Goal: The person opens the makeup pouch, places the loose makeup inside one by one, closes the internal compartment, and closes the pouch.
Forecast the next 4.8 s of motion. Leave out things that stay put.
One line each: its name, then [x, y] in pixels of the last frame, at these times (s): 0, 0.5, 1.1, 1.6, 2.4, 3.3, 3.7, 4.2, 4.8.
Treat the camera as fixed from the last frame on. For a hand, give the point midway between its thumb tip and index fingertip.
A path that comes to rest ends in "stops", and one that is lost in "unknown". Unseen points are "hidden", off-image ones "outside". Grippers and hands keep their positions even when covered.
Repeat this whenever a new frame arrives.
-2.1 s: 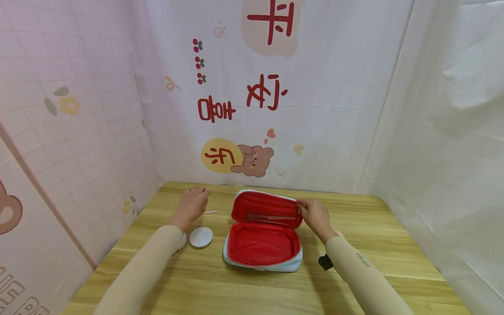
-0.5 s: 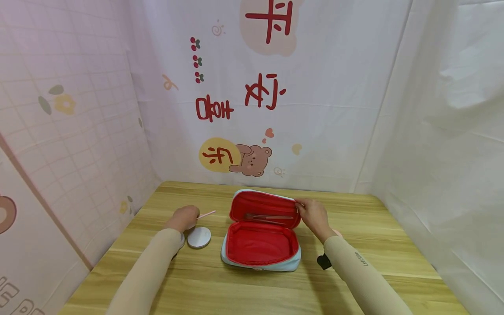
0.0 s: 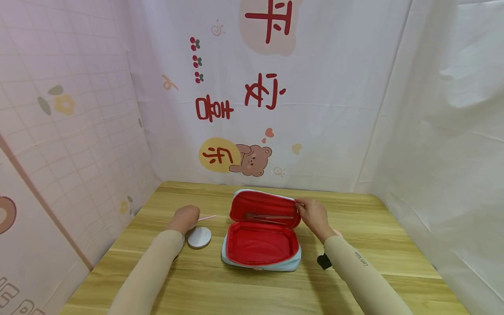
thin pink makeup brush: [203, 219] [204, 220] [205, 217] [211, 203] [218, 197] [241, 208] [252, 207] [262, 204] [264, 203]
left hand: [193, 222] [194, 222] [197, 221] [205, 207] [212, 201] [233, 211] [245, 209] [256, 204] [259, 202]

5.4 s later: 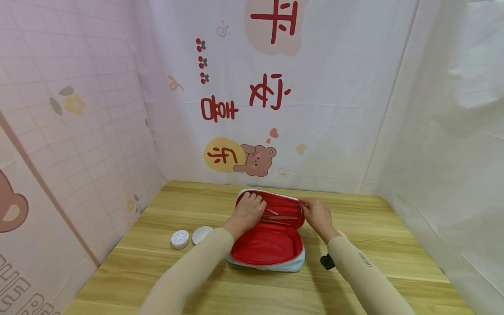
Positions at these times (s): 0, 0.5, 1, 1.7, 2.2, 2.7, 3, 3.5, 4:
left hand: [262, 207] [263, 209] [260, 205] [241, 201] [240, 196] [247, 196] [245, 197] [247, 198] [266, 212]

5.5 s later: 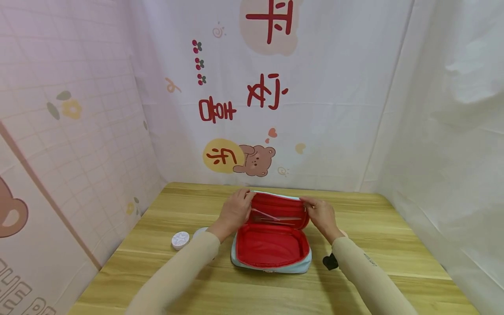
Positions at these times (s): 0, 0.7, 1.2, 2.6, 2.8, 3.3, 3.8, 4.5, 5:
round pink compact: hidden [340, 237] [340, 237] [340, 237] [340, 237] [340, 237] [339, 236] [338, 236] [324, 228]
left hand: [253, 199] [244, 203] [247, 212] [249, 247] [247, 251] [242, 258] [243, 262] stops
right hand: [304, 201] [303, 203] [301, 212] [312, 217] [320, 217] [336, 224] [338, 233] [338, 239] [323, 231]

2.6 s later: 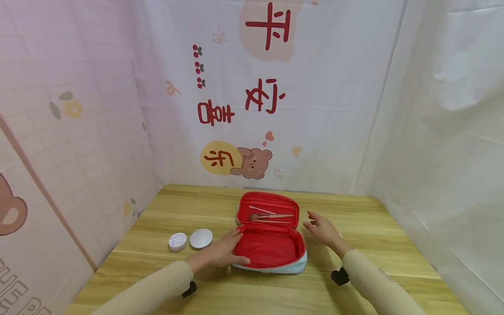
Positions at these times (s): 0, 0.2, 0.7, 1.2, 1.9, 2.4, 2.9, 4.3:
round pink compact: [334, 237] [334, 237] [334, 237] [334, 237] [333, 237] [319, 229] [284, 228] [266, 240]
left hand: [246, 248] [244, 251] [240, 258] [240, 262] stops
right hand: [308, 219] [316, 218] [331, 225] [333, 234] [333, 240] [318, 232] [283, 232] [266, 241]

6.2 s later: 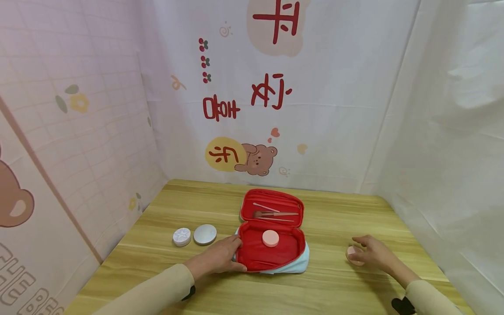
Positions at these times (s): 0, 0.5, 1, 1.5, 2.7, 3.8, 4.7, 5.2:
round pink compact: [356, 255] [355, 254] [346, 249] [327, 238] [288, 236] [288, 242] stops
left hand: [244, 261] [244, 261] [244, 261] [244, 261] [244, 262] [244, 261] [244, 254] [238, 248]
right hand: [352, 249] [353, 256] [345, 250] [325, 240] [286, 240] [293, 241] [298, 251] [299, 253]

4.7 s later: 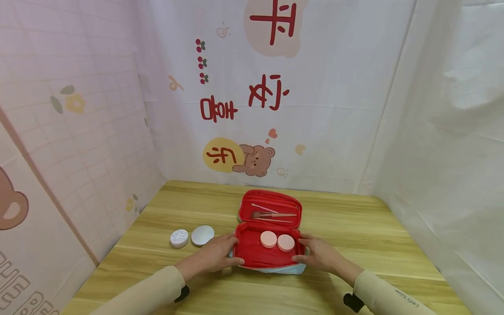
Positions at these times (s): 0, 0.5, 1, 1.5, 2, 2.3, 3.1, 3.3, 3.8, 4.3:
round silver compact mirror: [202, 235] [202, 235] [202, 235] [203, 235] [203, 235] [204, 235] [205, 233] [210, 229] [234, 229] [248, 236]
left hand: [241, 255] [236, 249] [217, 236] [208, 236] [205, 237] [204, 238] [206, 235] [211, 231] [236, 231] [250, 238]

